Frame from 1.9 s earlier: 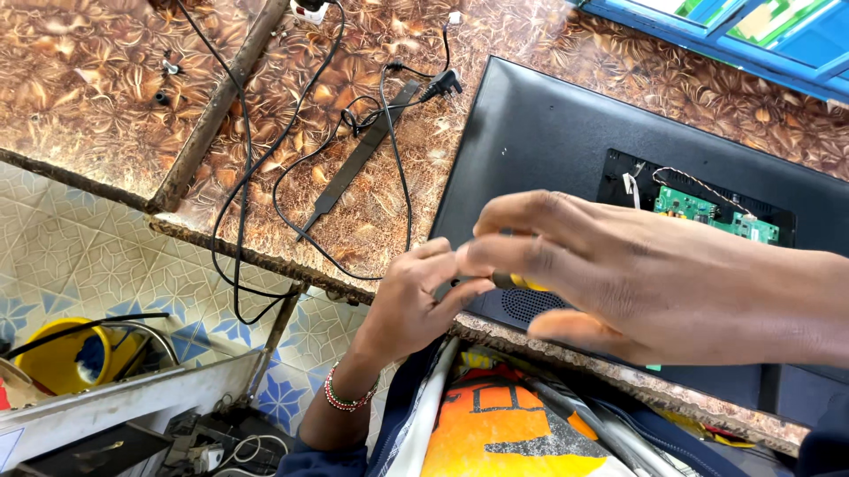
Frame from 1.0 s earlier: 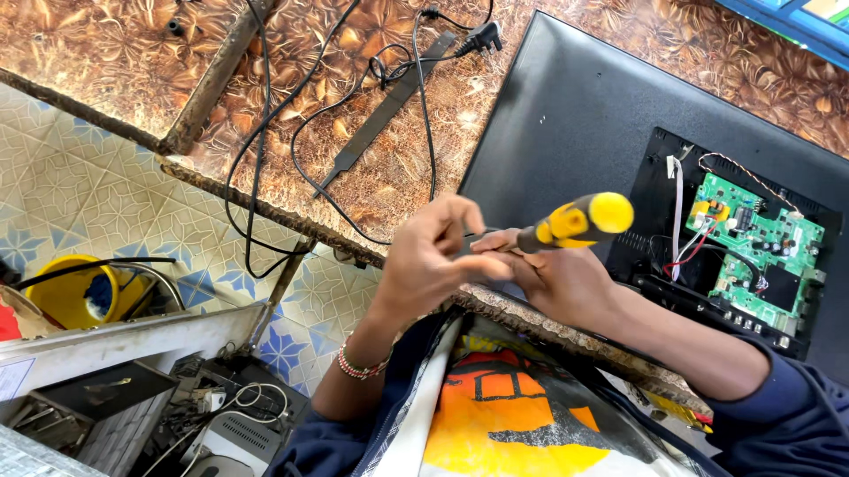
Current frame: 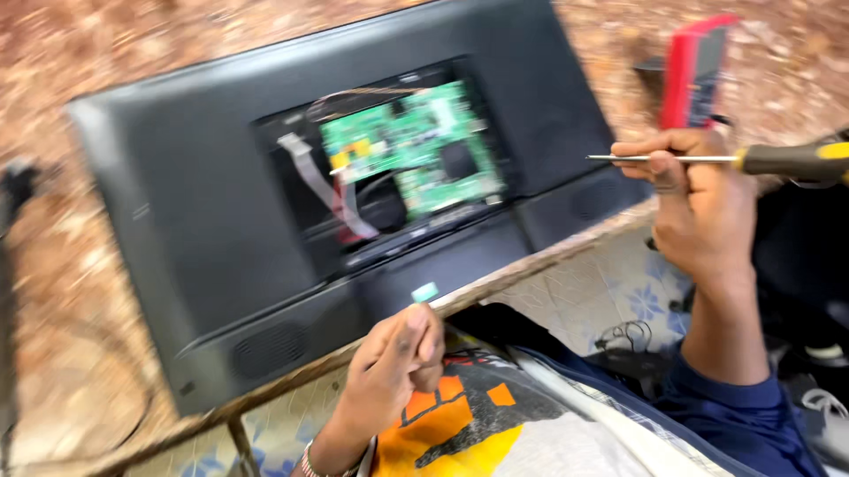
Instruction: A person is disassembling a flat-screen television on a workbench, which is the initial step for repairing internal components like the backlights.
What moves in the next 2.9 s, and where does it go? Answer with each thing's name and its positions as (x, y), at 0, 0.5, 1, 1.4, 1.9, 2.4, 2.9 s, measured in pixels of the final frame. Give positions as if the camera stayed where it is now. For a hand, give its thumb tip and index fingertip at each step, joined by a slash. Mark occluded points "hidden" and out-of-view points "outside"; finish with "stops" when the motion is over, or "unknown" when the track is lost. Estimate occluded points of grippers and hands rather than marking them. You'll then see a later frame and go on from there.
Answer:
yellow and black screwdriver: (749, 160) (804, 173) (779, 189) (739, 208) (722, 182) (746, 170) (797, 173)
left hand: (417, 313)/(424, 355) (656, 206)/(662, 235) (834, 188)/(804, 152) (774, 189)/(761, 188) (776, 210)/(742, 188) (760, 233)/(700, 172) (677, 250)/(665, 243)
right hand: (647, 150)/(621, 157) (727, 188)/(695, 190) (682, 227)/(653, 212) (671, 227)/(663, 219) (671, 212)/(678, 222) (679, 201)/(672, 211) (729, 192)/(717, 177)

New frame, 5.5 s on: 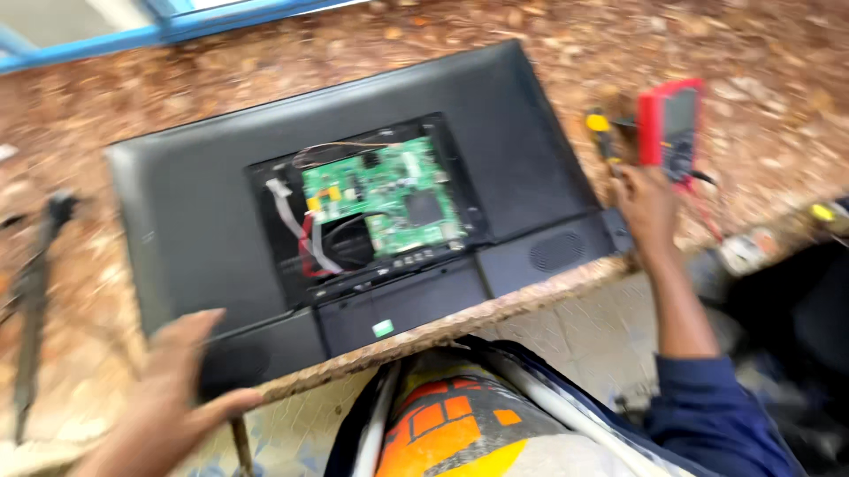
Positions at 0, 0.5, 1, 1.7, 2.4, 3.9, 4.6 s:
yellow and black screwdriver: (608, 148) (591, 163) stops
long black TV speaker cover: (402, 307) (404, 304) (407, 302) (409, 309) (414, 322) (409, 311) (408, 313)
left hand: (245, 387)/(198, 310) (286, 383)/(242, 330) (283, 387)/(247, 318) (267, 354)/(241, 336) (264, 369)/(245, 351) (203, 387)/(234, 341) (233, 422)/(234, 341)
right hand: (615, 182)/(615, 168) (556, 267)/(553, 208) (523, 297)/(504, 234) (533, 286)/(515, 244) (532, 277)/(525, 252) (598, 271)/(564, 230) (591, 283)/(563, 234)

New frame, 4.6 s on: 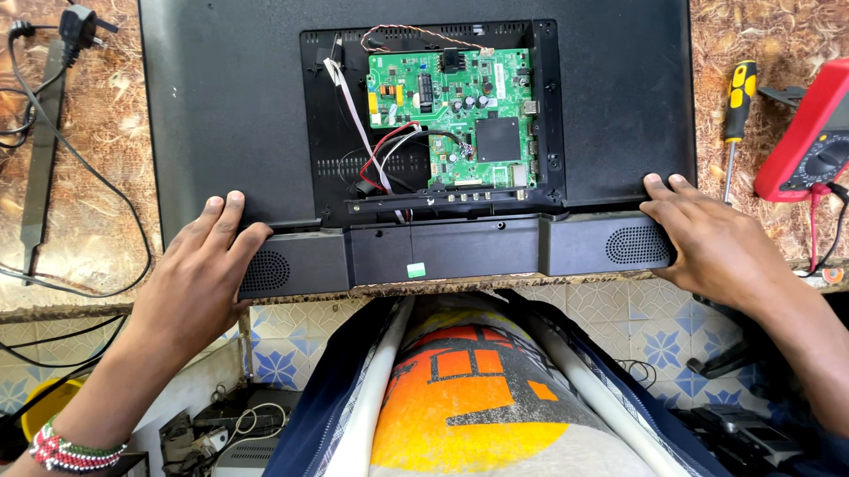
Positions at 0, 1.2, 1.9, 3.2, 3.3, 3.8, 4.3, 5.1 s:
left hand: (246, 311)/(259, 233) (231, 282)/(227, 234) (197, 296)/(201, 247) (181, 316)/(187, 243) (188, 314)/(185, 240) (245, 309)/(231, 239) (421, 308)/(412, 205) (544, 279)/(585, 206)
right hand: (656, 272)/(647, 211) (681, 256)/(662, 206) (677, 265)/(657, 205) (669, 267)/(663, 205) (662, 265)/(661, 202) (651, 267)/(653, 194) (688, 256)/(688, 189) (691, 262)/(682, 199)

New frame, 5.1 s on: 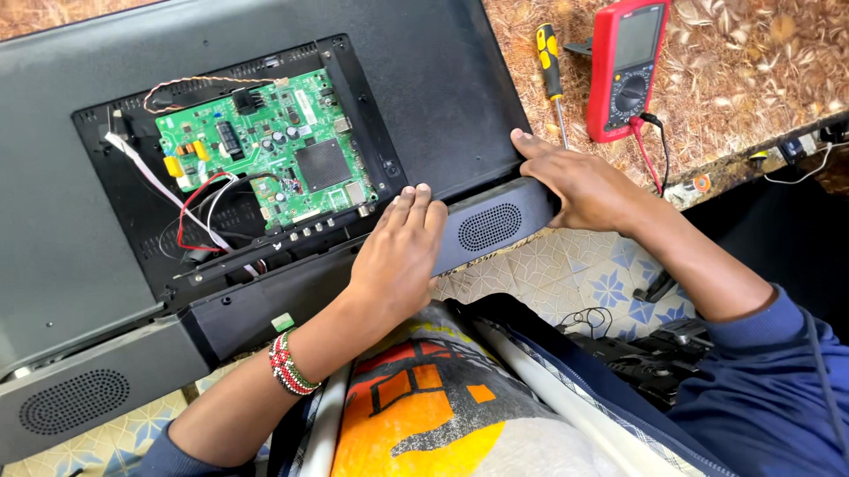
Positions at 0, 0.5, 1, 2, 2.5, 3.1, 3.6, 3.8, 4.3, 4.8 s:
long black TV speaker cover: (312, 295) (306, 297) (310, 304) (299, 290) (306, 278) (308, 275) (359, 343) (360, 365) (347, 386) (372, 363)
left hand: (428, 286)/(434, 209) (432, 280)/(434, 211) (434, 286)/(439, 212) (435, 280)/(433, 187) (127, 410)/(61, 317) (64, 444)/(33, 339) outside/(84, 423) outside/(103, 441) outside outside/(248, 418)
right hand: (553, 227)/(524, 175) (553, 223)/(524, 172) (547, 223)/(536, 176) (564, 227)/(520, 163) (571, 219)/(528, 150) (598, 192)/(537, 115) (631, 252)/(588, 176) (619, 280)/(581, 213) (589, 297)/(554, 244) (562, 307)/(533, 256)

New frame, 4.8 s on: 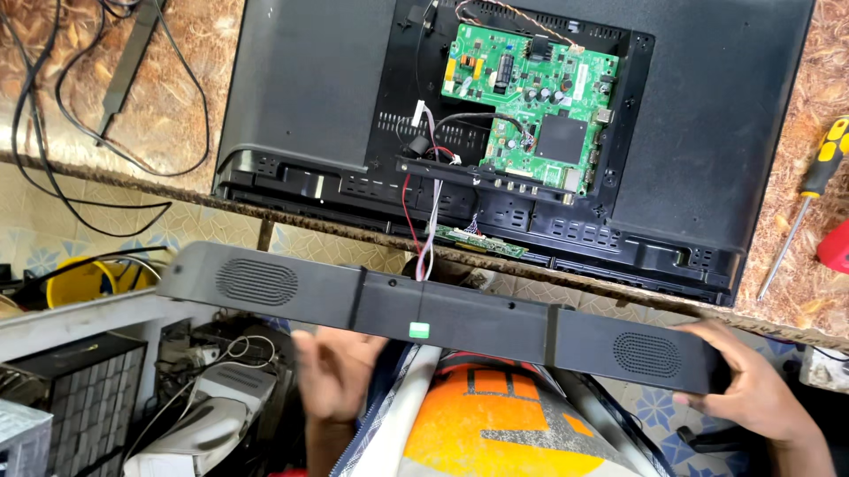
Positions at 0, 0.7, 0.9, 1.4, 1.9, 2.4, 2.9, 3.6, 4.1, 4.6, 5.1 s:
long black TV speaker cover: (454, 322) (427, 323) (432, 323) (432, 320) (442, 323) (442, 326) (438, 319) (451, 330) (456, 341) (451, 329) (447, 319)
bundle of white, pink and red speaker wires: (432, 219) (432, 219) (432, 219) (450, 221) (441, 227) (442, 230) (446, 197) (449, 206) (458, 246) (452, 229) (442, 222)
left hand: (292, 330)/(377, 298) (385, 319)/(388, 341) (389, 317)/(385, 344) (387, 314)/(385, 330) (391, 317)/(379, 351) (397, 312)/(407, 323) (393, 308)/(407, 319) (402, 325)/(391, 347) (411, 333)/(413, 336) (405, 318)/(406, 328) (395, 315)/(379, 332)
right hand: (673, 395)/(670, 332) (521, 294)/(505, 254) (472, 192)/(438, 184) (443, 221)/(448, 214) (419, 194)/(396, 199) (421, 198)/(404, 193) (444, 140)/(460, 153) (449, 150)/(427, 161) (409, 227)/(415, 221) (463, 227)/(450, 222) (437, 192)/(434, 196)

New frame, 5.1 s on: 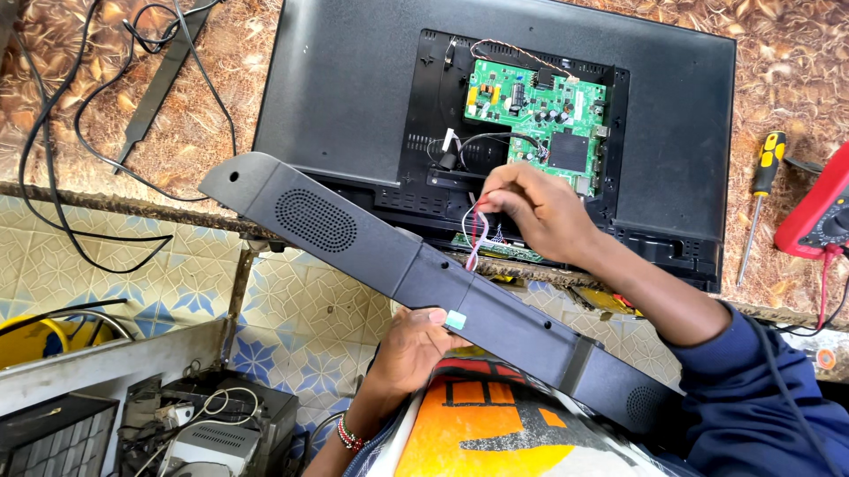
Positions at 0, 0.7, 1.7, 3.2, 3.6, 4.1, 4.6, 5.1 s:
long black TV speaker cover: (491, 318) (463, 316) (454, 317) (453, 329) (454, 322) (450, 326) (450, 327) (437, 324)
bundle of white, pink and red speaker wires: (476, 229) (459, 221) (445, 210) (439, 212) (456, 232) (452, 229) (453, 219) (454, 210)
left hand: (440, 319)/(425, 338) (404, 321)/(395, 333) (396, 322)/(385, 353) (395, 349)/(421, 353) (397, 331)/(425, 336) (393, 332)/(404, 352) (393, 327)/(387, 341) (379, 330)/(396, 336)
right hand: (491, 192)/(485, 198) (480, 206)/(479, 204) (502, 186)/(487, 176) (466, 218)/(447, 193) (473, 224)/(468, 221) (457, 253)/(452, 242) (481, 159)/(459, 156) (473, 152)/(493, 140)

